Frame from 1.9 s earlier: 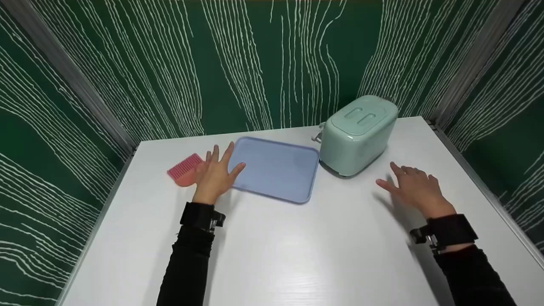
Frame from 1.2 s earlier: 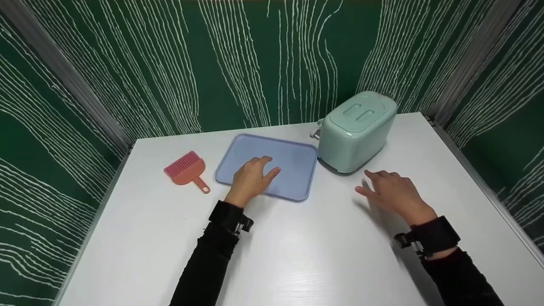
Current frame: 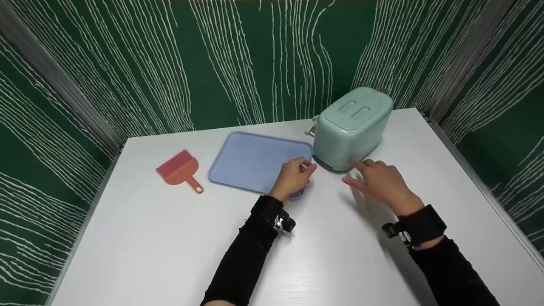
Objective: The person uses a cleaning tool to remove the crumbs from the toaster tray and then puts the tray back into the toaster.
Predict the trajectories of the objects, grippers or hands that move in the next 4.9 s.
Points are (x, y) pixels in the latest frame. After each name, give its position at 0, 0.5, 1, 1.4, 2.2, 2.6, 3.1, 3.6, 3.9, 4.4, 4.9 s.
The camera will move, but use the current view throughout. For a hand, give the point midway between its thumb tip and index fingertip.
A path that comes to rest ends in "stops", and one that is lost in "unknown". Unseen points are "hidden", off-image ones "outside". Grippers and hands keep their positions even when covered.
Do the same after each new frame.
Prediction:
left hand: (325, 165) (333, 163) stops
right hand: (358, 169) (358, 163) (365, 150) (364, 134) (356, 131) stops

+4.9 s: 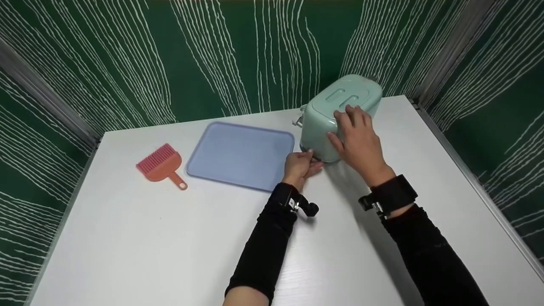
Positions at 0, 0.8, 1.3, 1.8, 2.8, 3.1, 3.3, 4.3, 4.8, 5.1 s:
left hand: (325, 152) (323, 153) (322, 153) (322, 154) (321, 155) (321, 155) (322, 154) (317, 157) (314, 159) (313, 161)

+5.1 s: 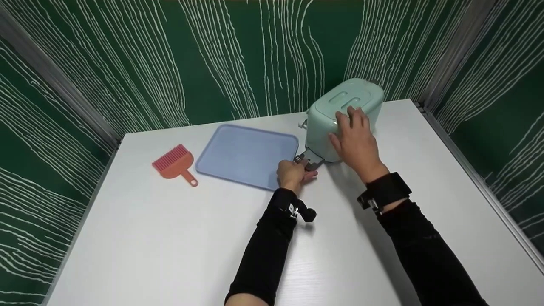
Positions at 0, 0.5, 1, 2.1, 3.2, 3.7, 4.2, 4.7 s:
grey metal toaster crumb tray: (310, 159) (309, 159) (309, 160) (308, 161) (306, 162) (304, 164) (301, 165) (298, 166)
left hand: (316, 161) (315, 162) (313, 163) (310, 167) (308, 170) (304, 173) (299, 175) (294, 177)

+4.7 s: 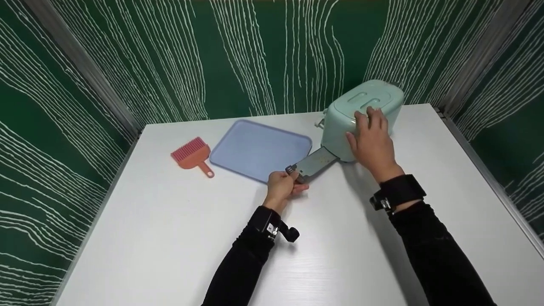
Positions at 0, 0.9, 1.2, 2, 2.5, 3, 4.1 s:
grey metal toaster crumb tray: (314, 163) (306, 162) (303, 158) (298, 148) (299, 140) (299, 137) (308, 134)
left hand: (308, 174) (301, 175) (300, 172) (297, 164) (298, 156) (301, 153) (315, 152)
right hand: (364, 121) (364, 121) (364, 120) (364, 122) (362, 125) (361, 130) (315, 151)

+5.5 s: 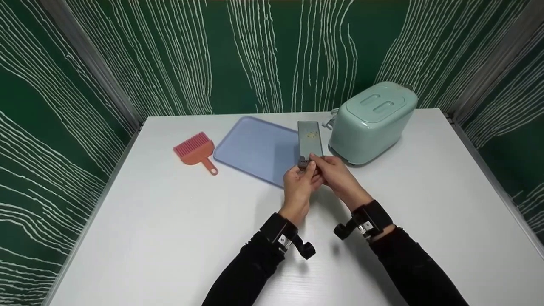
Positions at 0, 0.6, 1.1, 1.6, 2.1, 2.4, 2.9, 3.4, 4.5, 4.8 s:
grey metal toaster crumb tray: (310, 143) (309, 142) (306, 142) (306, 143) (306, 144) (305, 144) (305, 146) (304, 146) (302, 150) (300, 153)
left hand: (327, 161) (331, 165) (328, 168) (307, 168) (256, 158) (237, 158) (224, 165) (222, 162) (213, 166) (212, 164)

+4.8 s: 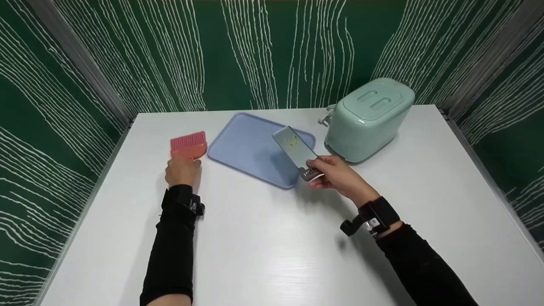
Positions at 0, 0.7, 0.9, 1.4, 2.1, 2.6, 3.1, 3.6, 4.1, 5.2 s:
grey metal toaster crumb tray: (297, 151) (295, 154) (292, 155) (293, 156) (293, 158) (294, 160) (292, 160) (298, 165) (305, 170) (294, 163)
orange hand brush with pink bristles: (189, 149) (186, 150) (185, 151) (182, 150) (182, 146) (199, 140) (234, 139) (264, 149) (272, 154) (260, 151)
left hand: (205, 162) (198, 163) (196, 161) (188, 161) (188, 162) (200, 157) (229, 157) (255, 164) (264, 166) (256, 158)

